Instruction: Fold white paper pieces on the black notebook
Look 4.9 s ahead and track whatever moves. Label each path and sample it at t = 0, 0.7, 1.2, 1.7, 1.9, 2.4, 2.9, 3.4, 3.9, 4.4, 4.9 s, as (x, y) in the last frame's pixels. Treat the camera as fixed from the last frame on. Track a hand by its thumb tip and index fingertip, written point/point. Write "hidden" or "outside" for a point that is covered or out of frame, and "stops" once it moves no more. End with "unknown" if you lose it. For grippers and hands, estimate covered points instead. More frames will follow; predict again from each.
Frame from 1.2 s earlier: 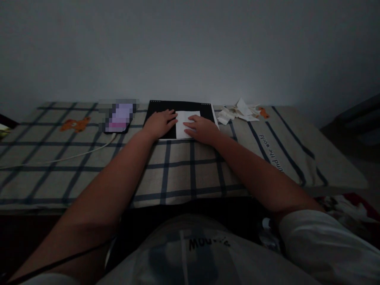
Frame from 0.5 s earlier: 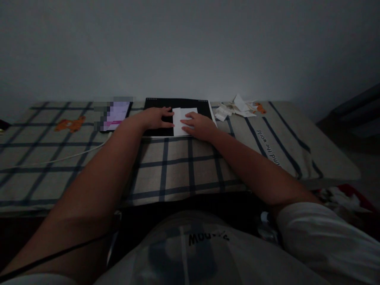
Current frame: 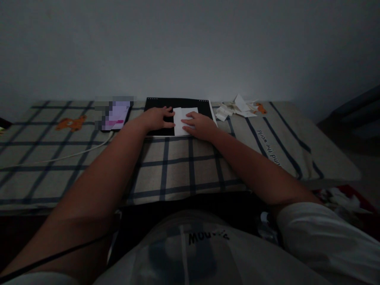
left hand: (173, 125)/(173, 113) (175, 139)/(177, 111) (175, 121)/(174, 115) (175, 111)/(173, 112) (175, 111)/(172, 112) (174, 112)/(173, 110) (179, 126)/(180, 119) (175, 119)/(177, 118) (175, 121)/(179, 117) (176, 120)/(177, 118) (178, 122)/(179, 118)
right hand: (185, 127)/(181, 121) (185, 128)/(181, 121) (184, 127)/(180, 121) (184, 128)/(180, 121) (183, 127)/(180, 122) (183, 128)/(180, 121) (188, 124)/(184, 119) (186, 134)/(184, 127) (189, 137)/(184, 129) (188, 137)/(185, 132) (188, 128)/(187, 130)

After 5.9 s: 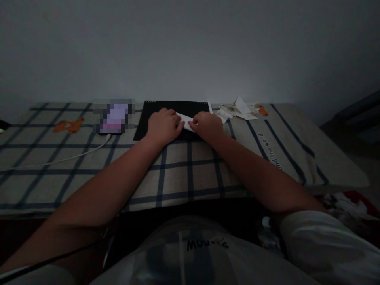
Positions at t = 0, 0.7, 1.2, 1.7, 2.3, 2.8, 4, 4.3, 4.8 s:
left hand: (183, 121)/(179, 123) (179, 119)/(176, 120) (186, 121)/(185, 111) (185, 124)/(183, 114) (181, 124)/(183, 115) (180, 121)/(182, 121) stops
right hand: (188, 122)/(192, 124) (184, 124)/(181, 121) (183, 126)/(176, 118) (192, 121)/(184, 113) (191, 129)/(185, 122) (191, 129)/(185, 124) stops

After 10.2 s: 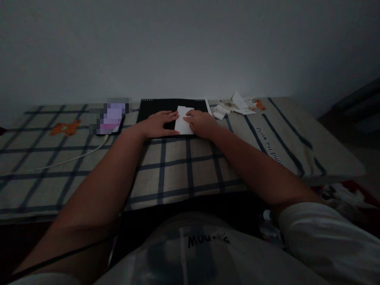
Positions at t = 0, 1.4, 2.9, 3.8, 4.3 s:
left hand: (179, 132)/(179, 116) (177, 125)/(177, 114) (174, 112)/(175, 110) (173, 117)/(174, 111) (175, 126)/(176, 115)

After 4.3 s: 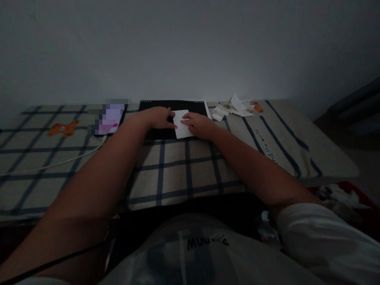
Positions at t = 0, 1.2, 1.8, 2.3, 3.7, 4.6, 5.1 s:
left hand: (175, 127)/(175, 117) (176, 131)/(178, 117) (177, 138)/(176, 115) (176, 129)/(177, 117) (176, 137)/(176, 116) (175, 117)/(174, 116) (174, 114)/(172, 113)

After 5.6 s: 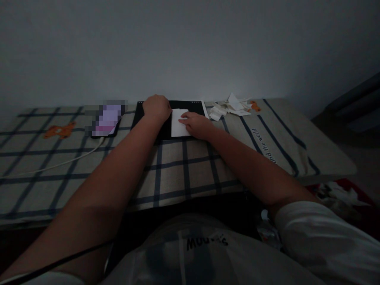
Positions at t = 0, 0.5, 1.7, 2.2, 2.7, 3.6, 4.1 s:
folded white paper: (180, 123) (180, 123) (180, 123) (181, 124) (182, 125) (183, 126) (181, 131)
left hand: (184, 119)/(178, 110) (172, 109)/(165, 107) (174, 122)/(174, 120) (182, 141)/(184, 128) (180, 137)/(184, 129) (180, 137)/(183, 129) (178, 134)/(181, 134)
right hand: (186, 125)/(178, 122) (185, 124)/(178, 122) (186, 124)/(179, 121) (185, 129)/(181, 124) (187, 131)/(183, 126) (185, 135)/(183, 129) (185, 139)/(181, 137)

